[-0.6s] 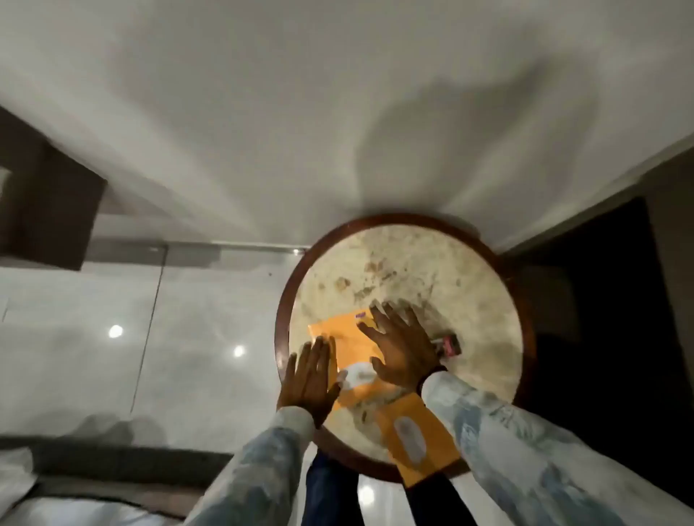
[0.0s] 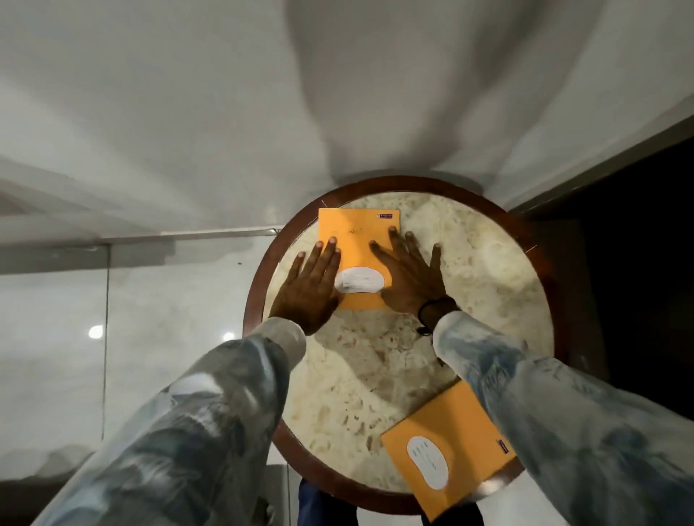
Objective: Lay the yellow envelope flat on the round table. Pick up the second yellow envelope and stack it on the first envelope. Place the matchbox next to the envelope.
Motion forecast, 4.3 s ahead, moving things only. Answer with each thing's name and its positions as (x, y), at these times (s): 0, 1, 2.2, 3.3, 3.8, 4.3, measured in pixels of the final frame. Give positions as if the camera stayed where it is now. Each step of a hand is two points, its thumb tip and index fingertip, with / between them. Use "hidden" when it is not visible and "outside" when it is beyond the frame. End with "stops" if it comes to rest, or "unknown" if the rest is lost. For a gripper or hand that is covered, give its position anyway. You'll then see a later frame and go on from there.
yellow envelope with white label: (359, 257) (372, 261) (382, 221) hidden hidden hidden
yellow envelope with white label: (450, 447) (431, 404) (380, 244) (371, 247) stops
small red matchbox: (461, 345) (461, 345) (461, 345) (461, 345) (457, 347) (444, 248)
left hand: (340, 290)/(336, 248) (405, 399)/(401, 401) (353, 255)/(341, 236) (357, 258)/(337, 226) (381, 273)/(369, 235) (382, 272)/(369, 234)
right hand: (381, 291)/(374, 241) (460, 404)/(483, 403) (398, 248)/(417, 227) (423, 267)/(438, 240) (466, 366)/(465, 319) (429, 259)/(455, 257)

